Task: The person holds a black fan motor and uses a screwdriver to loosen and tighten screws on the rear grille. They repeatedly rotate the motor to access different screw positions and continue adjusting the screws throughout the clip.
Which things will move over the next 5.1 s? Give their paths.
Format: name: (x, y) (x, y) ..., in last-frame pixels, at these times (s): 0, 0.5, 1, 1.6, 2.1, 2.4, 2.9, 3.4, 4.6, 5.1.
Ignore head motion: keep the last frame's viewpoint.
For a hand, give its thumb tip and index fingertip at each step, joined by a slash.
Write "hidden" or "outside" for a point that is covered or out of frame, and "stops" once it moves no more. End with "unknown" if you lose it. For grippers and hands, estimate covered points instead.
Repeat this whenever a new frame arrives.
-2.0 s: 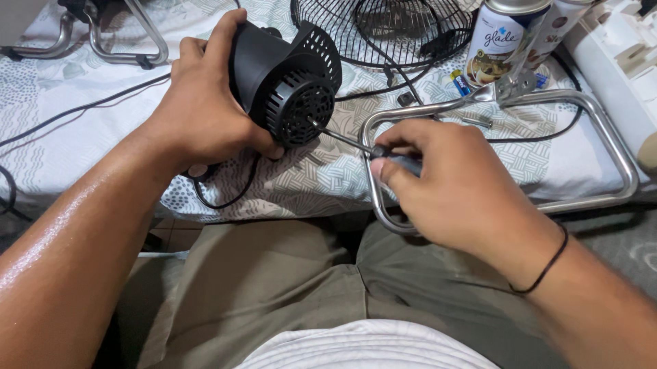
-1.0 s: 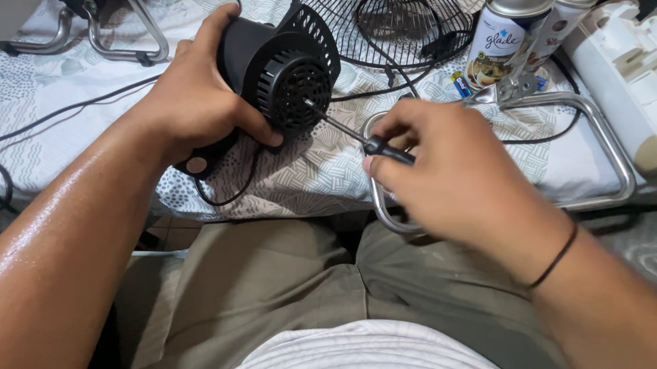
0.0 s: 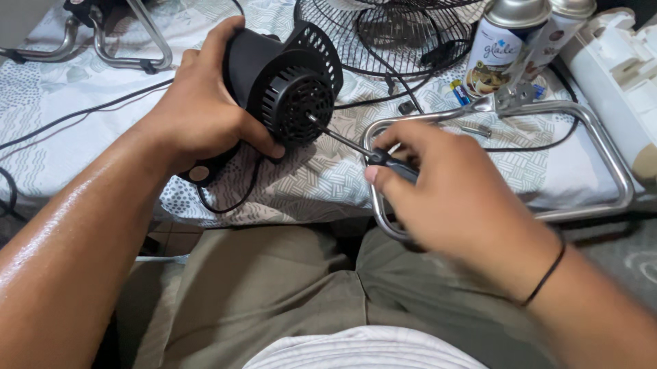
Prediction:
black-handled screwdriver: (382, 159) (384, 161) (379, 161) (366, 156) (374, 162) (371, 166) (377, 173) (376, 174) (377, 172) (368, 155)
left hand: (271, 157)/(236, 18) (273, 157)/(240, 21) (273, 157)/(241, 20) (274, 158)/(239, 19) (271, 155)/(236, 19) (270, 155)/(237, 20) (272, 158)/(241, 21) (270, 157)/(239, 20) (267, 157)/(239, 21) (255, 134)/(239, 27)
right hand: (378, 176)/(385, 158) (382, 174)/(387, 169) (376, 173)/(386, 168) (368, 163)/(377, 171) (366, 167)/(366, 187) (361, 170)/(361, 169) (371, 168)/(364, 174) (371, 158)/(365, 190) (370, 170)/(364, 173) (363, 144)/(351, 169)

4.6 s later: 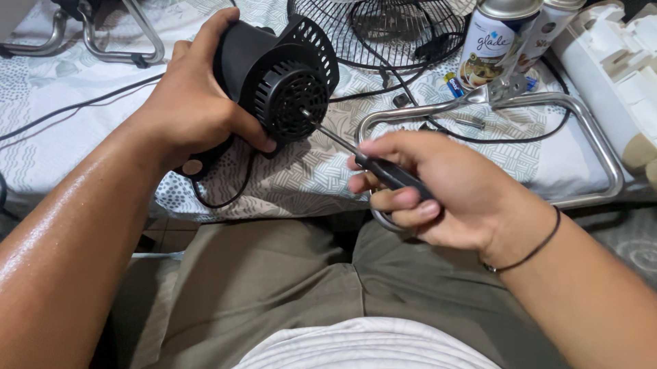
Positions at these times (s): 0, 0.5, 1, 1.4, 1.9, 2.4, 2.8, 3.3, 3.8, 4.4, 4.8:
black fan motor: (271, 82) (262, 77) (257, 70) (296, 89) (302, 91) (291, 110) (292, 114) (288, 107) (296, 120) (293, 124) (297, 109)
black-handled screwdriver: (372, 164) (362, 146) (439, 74) (384, 73) (388, 71) (369, 65) (378, 68) (379, 89) (387, 61) (383, 65) (379, 92)
left hand: (261, 151)/(231, 12) (249, 127)/(231, 19) (253, 97)/(276, 54) (280, 55)/(301, 87) (287, 65)/(309, 94) (311, 89)/outside (332, 94)/(322, 27) (322, 79)/(314, 36) (334, 110)/(320, 32) (340, 120)/(327, 31) (290, 163)/(311, 13)
right hand: (364, 162)/(359, 165) (357, 134)/(346, 161) (400, 95)/(398, 100) (359, 81)/(353, 97) (369, 72)/(364, 95) (355, 71)/(354, 97) (358, 75)/(361, 99) (356, 64)/(366, 82) (357, 74)/(356, 91) (356, 79)/(353, 97) (365, 61)/(356, 82)

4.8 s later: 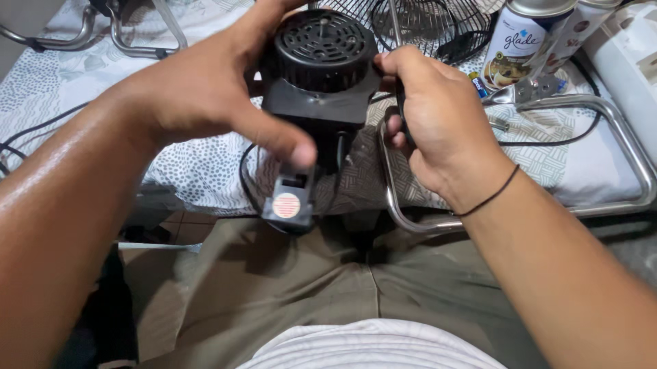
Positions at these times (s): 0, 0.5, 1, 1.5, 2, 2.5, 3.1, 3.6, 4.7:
black fan motor: (316, 103) (318, 93) (326, 102) (347, 98) (328, 95) (310, 107) (316, 107) (325, 89) (368, 82)
black-handled screwdriver: (400, 87) (392, 85) (401, 85) (415, 83) (397, 83) (371, 86) (377, 90) (390, 88) hidden
left hand: (310, 157)/(335, 4) (307, 66)/(313, 47) (304, 45)/(329, 82) (319, 210)/(314, 23) (301, 200)/(293, 17) (259, 73)/(266, 50) (269, 151)/(270, 49) (318, 179)/(282, 37) (351, 154)/(329, 30)
right hand: (388, 55)/(376, 76) (392, 36)/(362, 65) (338, 216)/(392, 3) (345, 198)/(399, 22) (326, 195)/(383, 29) (310, 206)/(364, 44) (324, 194)/(359, 35) (328, 179)/(334, 35) (453, 53)/(387, 53)

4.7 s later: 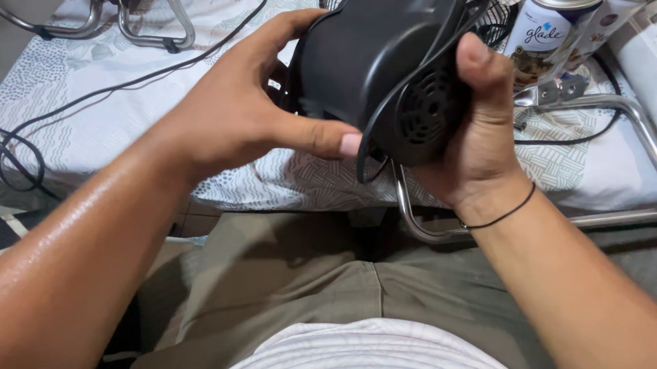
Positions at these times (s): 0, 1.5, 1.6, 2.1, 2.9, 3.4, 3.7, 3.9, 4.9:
black fan motor: (378, 77) (387, 95) (378, 103) (375, 113) (370, 121) (378, 107) (394, 95) (399, 96) (339, 85)
left hand: (358, 154)/(339, 21) (334, 93)/(326, 59) (332, 100)/(328, 55) (331, 55)/(328, 38) (336, 53)/(345, 36) (347, 55)/(348, 35) (351, 101)/(329, 85) (347, 108)/(328, 88) (335, 197)/outside
right hand: (470, 47)/(399, 46) (486, 71)/(398, 56) (467, 83)/(392, 71) (444, 92)/(382, 88) (442, 103)/(385, 104) (482, 68)/(393, 66) (502, 53)/(419, 48) (501, 58)/(417, 53) (376, 202)/(395, 40)

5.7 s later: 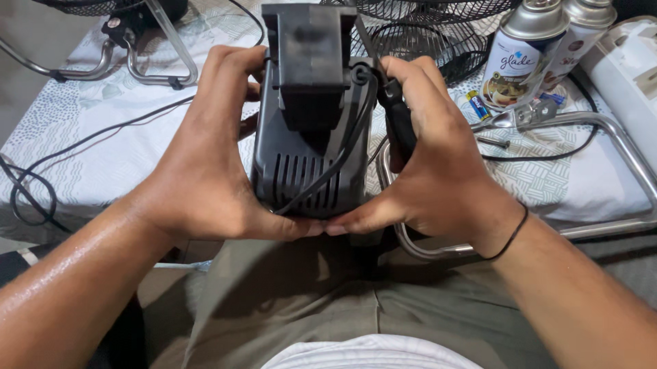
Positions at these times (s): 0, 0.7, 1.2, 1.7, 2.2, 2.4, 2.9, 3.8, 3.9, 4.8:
black fan motor: (311, 123) (292, 109) (300, 116) (298, 112) (290, 94) (306, 102) (319, 116) (314, 122) (310, 122) (307, 105)
black-handled screwdriver: (392, 97) (400, 81) (387, 89) (421, 78) (372, 111) (381, 102) (386, 91) (394, 90) (393, 91) (422, 106)
left hand: (310, 227)/(277, 46) (301, 224)/(260, 50) (284, 206)/(303, 120) (280, 141)/(287, 113) (327, 147)/(288, 82) (350, 184)/(272, 83) (264, 113)/(252, 48) (340, 152)/(312, 54) (339, 153)/(310, 56) (326, 80)/(308, 56)
right hand: (338, 230)/(373, 63) (345, 222)/(365, 36) (332, 191)/(377, 45) (361, 116)/(387, 57) (367, 45)/(352, 100) (366, 50)/(361, 82) (375, 101)/(368, 107) (374, 102)/(371, 103) (374, 98)/(374, 113) (414, 105)/(398, 114)

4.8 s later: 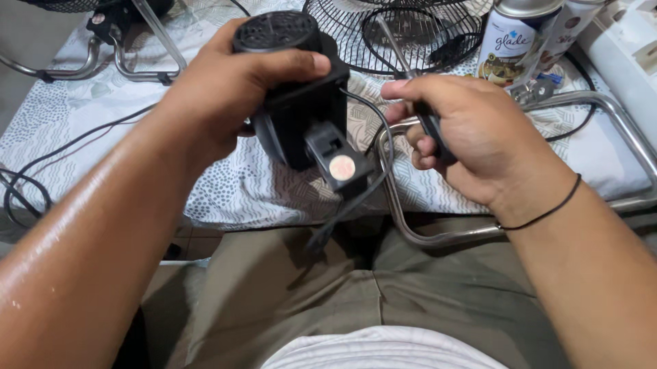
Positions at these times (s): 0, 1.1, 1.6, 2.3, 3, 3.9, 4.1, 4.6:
black fan motor: (298, 94) (289, 97) (295, 92) (277, 90) (277, 91) (283, 94) (292, 98) (298, 103)
black-handled screwdriver: (415, 90) (353, 106) (359, 105) (377, 51) (353, 70) (351, 115) (369, 122) (428, 101)
left hand: (316, 66)/(296, 44) (296, 54)/(290, 48) (318, 96)/(276, 26) (308, 106)/(273, 20) (308, 110)/(277, 26) (297, 127)/(293, 40) (305, 141)/(307, 46) (309, 148)/(311, 50)
right hand: (407, 89)/(391, 99) (331, 94)/(328, 103) (334, 124)/(327, 93) (344, 61)/(356, 57) (324, 80)/(328, 81) (330, 122)/(323, 114) (358, 130)/(350, 123) (422, 122)/(428, 83)

